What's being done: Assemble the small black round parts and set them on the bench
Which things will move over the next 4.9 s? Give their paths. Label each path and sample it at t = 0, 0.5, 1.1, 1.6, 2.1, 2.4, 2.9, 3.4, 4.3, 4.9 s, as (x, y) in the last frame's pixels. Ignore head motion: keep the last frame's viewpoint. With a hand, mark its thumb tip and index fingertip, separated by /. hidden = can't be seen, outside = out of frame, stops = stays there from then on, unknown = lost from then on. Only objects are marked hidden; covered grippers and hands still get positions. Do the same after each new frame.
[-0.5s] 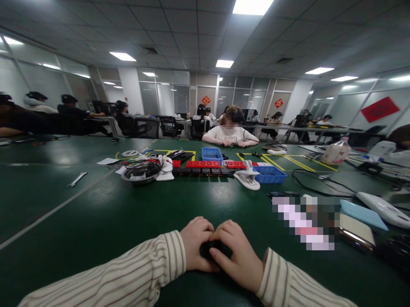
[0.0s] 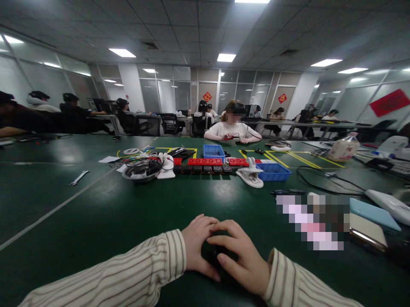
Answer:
small black threaded part: (214, 255) (213, 252) (218, 251) (214, 255) (219, 250) (216, 246) (217, 247) (216, 247) (217, 246) (219, 244)
left hand: (219, 277)/(226, 230) (217, 274)/(217, 248) (219, 279)/(225, 233) (215, 271)/(216, 249) (224, 277)/(219, 242) (215, 269)/(216, 241) (221, 273)/(220, 235) (216, 268)/(216, 243) (215, 268)/(218, 241) (223, 270)/(215, 239)
right hand: (218, 256)/(207, 244) (213, 255)/(213, 248) (215, 255)/(213, 238) (218, 258)/(211, 252) (212, 259)/(214, 231) (213, 250)/(214, 245) (214, 257)/(210, 237) (218, 253)/(212, 246) (216, 248)/(211, 241) (214, 245)/(218, 238)

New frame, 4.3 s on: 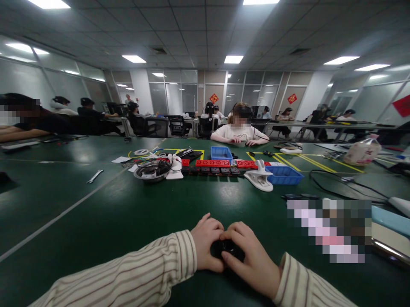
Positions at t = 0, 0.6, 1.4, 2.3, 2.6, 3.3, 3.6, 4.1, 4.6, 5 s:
left hand: (224, 271)/(227, 243) (233, 273)/(224, 241) (235, 272)/(226, 237) (232, 274)/(227, 241) (230, 268)/(227, 244) (231, 266)/(223, 246) (229, 269)/(227, 243) (233, 273)/(225, 240) (222, 272)/(226, 248) (233, 275)/(224, 245)
right hand: (226, 251)/(221, 243) (224, 248)/(228, 241) (224, 246)/(227, 240) (222, 251)/(226, 241) (228, 251)/(224, 245) (224, 246)/(228, 244) (228, 249)/(221, 245) (221, 250)/(227, 242) (228, 262)/(220, 251) (221, 251)/(227, 246)

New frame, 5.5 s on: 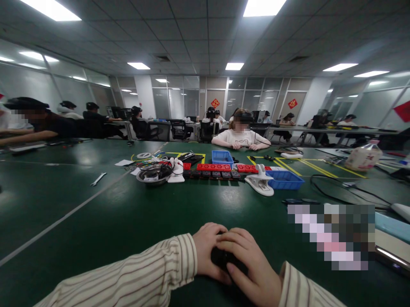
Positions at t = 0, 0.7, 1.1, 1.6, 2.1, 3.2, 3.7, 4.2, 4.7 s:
left hand: (225, 281)/(233, 245) (226, 277)/(227, 252) (234, 281)/(226, 247) (228, 285)/(232, 244) (234, 278)/(228, 247) (228, 278)/(228, 253) (231, 277)/(226, 252) (232, 287)/(230, 242) (225, 279)/(223, 259)
right hand: (229, 265)/(216, 251) (228, 265)/(216, 260) (220, 255)/(229, 248) (228, 262)/(218, 248) (223, 254)/(223, 249) (231, 264)/(216, 261) (224, 255)/(224, 252) (223, 260)/(224, 245) (231, 262)/(220, 260)

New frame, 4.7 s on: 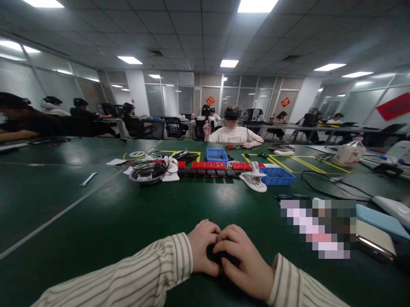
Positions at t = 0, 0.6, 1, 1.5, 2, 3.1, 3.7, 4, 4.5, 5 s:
black round ring nut: (222, 255) (223, 249) (224, 254) (223, 250) (223, 246) (225, 250) (224, 248) (222, 251) (236, 230) (234, 239)
small black threaded part: (218, 257) (221, 250) (219, 254) (221, 250) (223, 247) (221, 251) (223, 248) (221, 252) (221, 238) (222, 237)
left hand: (220, 274)/(217, 255) (225, 273)/(221, 246) (225, 277)/(228, 239) (222, 270)/(221, 246) (229, 276)/(221, 236) (225, 270)/(222, 245) (227, 272)/(223, 241) (223, 272)/(222, 247) (219, 242)/(215, 219) (207, 229)/(203, 208)
right hand: (225, 258)/(214, 257) (218, 254)/(220, 248) (223, 261)/(213, 249) (219, 254)/(218, 247) (218, 255)/(218, 236) (221, 251)/(219, 249) (217, 253)/(221, 242) (218, 258)/(219, 248) (228, 229)/(232, 227) (230, 231)/(225, 217)

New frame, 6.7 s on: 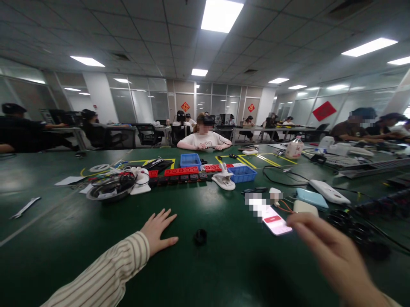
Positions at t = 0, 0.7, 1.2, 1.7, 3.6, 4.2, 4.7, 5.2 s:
small black threaded part: (201, 237) (215, 255) hidden hidden hidden hidden hidden hidden
black round fitting with nut: hidden hidden hidden outside hidden (181, 229) (176, 245) (185, 237)

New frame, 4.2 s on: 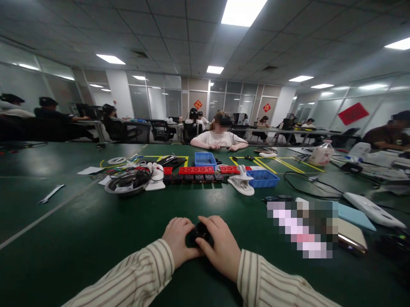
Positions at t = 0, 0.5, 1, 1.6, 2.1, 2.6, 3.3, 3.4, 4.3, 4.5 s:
black round fitting with nut: (199, 235) (195, 254) (204, 246) (203, 253) (204, 252) (203, 266) (202, 256) (198, 257) (207, 257) (198, 260)
left hand: (202, 250)/(195, 233) (202, 268)/(207, 245) (208, 265)/(204, 240) (208, 275)/(208, 231) (205, 270)/(208, 244) (205, 275)/(211, 236) (203, 271)/(207, 249) (202, 273)/(207, 252) (208, 276)/(210, 251) (210, 279)/(209, 258)
right hand: (201, 240)/(197, 221) (209, 269)/(198, 271) (196, 249)/(202, 238) (202, 263)/(193, 244) (198, 252)/(199, 247) (205, 271)/(193, 264) (201, 260)/(198, 255) (207, 266)/(198, 266) (205, 261)/(199, 252) (215, 276)/(198, 279)

